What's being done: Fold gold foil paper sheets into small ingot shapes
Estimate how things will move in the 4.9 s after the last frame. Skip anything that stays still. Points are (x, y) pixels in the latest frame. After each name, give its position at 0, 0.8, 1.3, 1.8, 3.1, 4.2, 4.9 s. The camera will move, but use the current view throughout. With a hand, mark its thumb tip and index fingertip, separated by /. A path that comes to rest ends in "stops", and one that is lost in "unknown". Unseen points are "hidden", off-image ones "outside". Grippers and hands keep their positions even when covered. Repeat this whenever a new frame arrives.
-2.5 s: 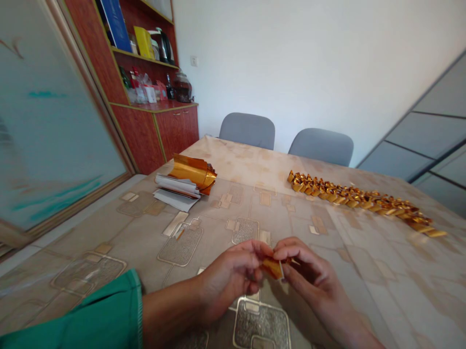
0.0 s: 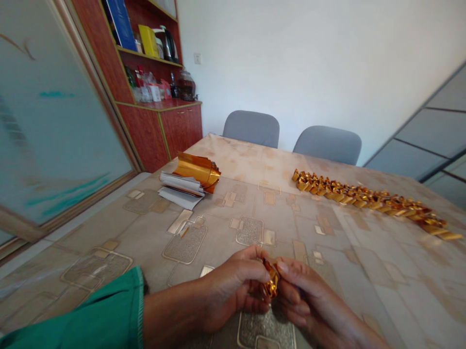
folded gold foil ingot: (271, 279) (279, 266) (274, 275) (281, 269) (277, 258) (292, 248) (412, 233)
left hand: (273, 282)/(270, 266) (275, 271)/(276, 251) (279, 271)/(275, 258) (281, 283)/(283, 251) (280, 278)/(275, 250) (273, 255)/(268, 231) (269, 254)/(267, 248)
right hand: (280, 262)/(288, 294) (288, 256)/(295, 279) (281, 262)/(293, 293) (289, 260)/(299, 284) (280, 280)/(277, 274) (294, 257)/(287, 252) (410, 233)/(408, 234)

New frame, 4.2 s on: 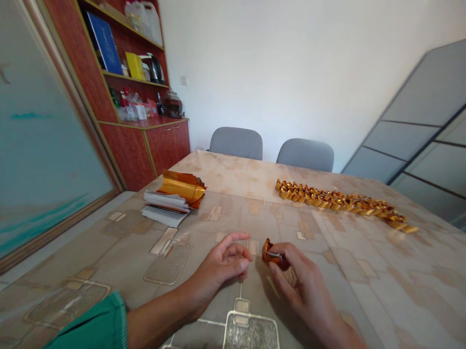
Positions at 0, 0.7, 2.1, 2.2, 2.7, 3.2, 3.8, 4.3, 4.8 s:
folded gold foil ingot: (272, 255) (380, 230) hidden hidden hidden hidden hidden hidden hidden
left hand: (254, 264)/(251, 241) (251, 263)/(251, 258) (213, 211)/(218, 211) (183, 194)/(193, 186) (149, 197)/(161, 198) (150, 195)/(158, 195) (154, 196)/(157, 196) (156, 195)/(163, 197) (147, 181)/(153, 180)
right hand: (274, 263)/(268, 260) (378, 230)/(378, 231) unknown

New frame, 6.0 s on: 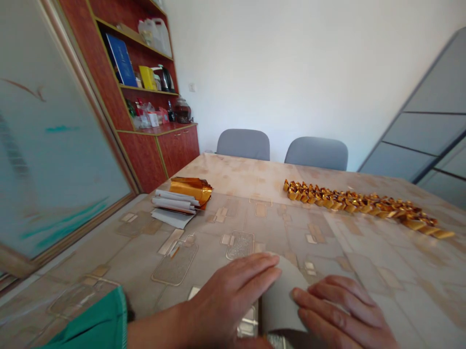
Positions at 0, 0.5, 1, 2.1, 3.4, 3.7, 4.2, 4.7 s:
gold foil paper sheet: (282, 296) (285, 296) (268, 296) (268, 279) (272, 276) (272, 277) (273, 277) (276, 271)
left hand: (274, 334)/(284, 274) (266, 294)/(276, 284) (245, 313)/(244, 321) (250, 308)/(261, 276) (271, 323)/(282, 295) (270, 323)/(282, 295) (266, 323)/(283, 295) outside/(286, 291)
right hand: (324, 334)/(299, 320) (326, 346)/(301, 325) (306, 331)/(296, 336) (286, 274)/(290, 287) (292, 265)/(297, 281) (293, 264)/(298, 279) (294, 264)/(297, 271) (301, 313)/(281, 295)

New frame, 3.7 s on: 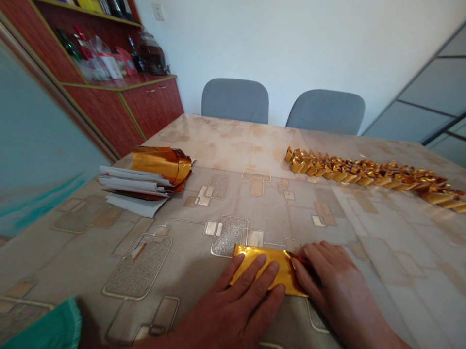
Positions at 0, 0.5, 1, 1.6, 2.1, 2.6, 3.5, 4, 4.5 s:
gold foil paper sheet: (269, 270) (270, 270) (276, 268) (275, 273) (277, 274) (275, 273) (273, 261) (269, 268) (267, 262)
left hand: (266, 326)/(281, 291) (261, 323)/(282, 292) outside/(288, 292) outside/(267, 293) (233, 340)/(247, 291) (235, 339)/(249, 293) (254, 284)/(247, 283) (238, 282)/(241, 285) (244, 261)/(246, 257)
right hand: (297, 258)/(303, 273) (299, 255)/(300, 262) (309, 329)/(282, 301) (327, 325)/(296, 301) (336, 336)/(309, 311) (288, 329)/(275, 313) (267, 281)/(266, 296) (267, 293)/(262, 303) (262, 274)/(269, 294)

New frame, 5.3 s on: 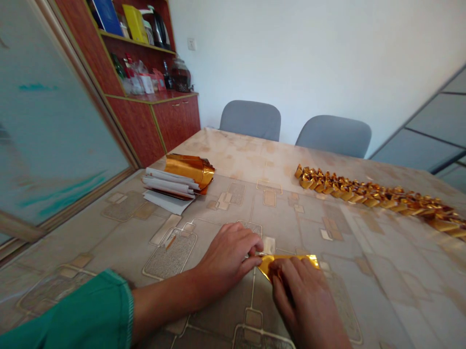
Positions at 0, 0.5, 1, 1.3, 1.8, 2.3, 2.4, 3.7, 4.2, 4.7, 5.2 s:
gold foil paper sheet: (278, 264) (278, 264) (280, 264) (280, 266) (283, 266) (284, 270) (277, 270) (283, 270) (291, 278) (286, 326) (279, 296)
left hand: (259, 259)/(259, 255) (256, 250)/(255, 249) (263, 302)/(274, 282) (258, 321)/(277, 287) (258, 315)/(283, 295) (259, 321)/(284, 300) (260, 318)/(283, 297) (265, 265)/(270, 257) (268, 261)/(268, 260) (275, 274)/(274, 226) (283, 331)/(274, 293)
right hand: (279, 273)/(274, 282) (279, 274)/(271, 275) (278, 274)/(271, 273) (280, 278)/(269, 263) (288, 292)/(266, 268) (293, 291)/(268, 263) (298, 280)/(277, 254) (293, 273)/(287, 250) (295, 274)/(301, 282) (294, 291)/(271, 281) (281, 271)/(281, 279)

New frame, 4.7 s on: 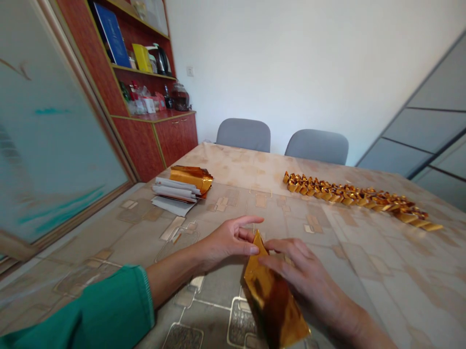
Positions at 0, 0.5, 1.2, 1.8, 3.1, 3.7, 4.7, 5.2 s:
gold foil paper sheet: (271, 293) (268, 276) (268, 265) (268, 269) (274, 265) (277, 268) (278, 268) (277, 272)
left hand: (262, 253)/(263, 222) (270, 298)/(263, 271) (249, 280)/(243, 287) (252, 276)/(241, 278) (260, 292)/(266, 286) (240, 291)/(257, 283) (255, 295)/(256, 290) (260, 297)/(263, 287)
right hand: (277, 268)/(259, 260) (270, 259)/(270, 265) (269, 283)/(272, 293) (272, 277)/(278, 290) (276, 280)/(274, 288) (293, 307)/(269, 288) (302, 313)/(273, 293) (295, 259)/(286, 253)

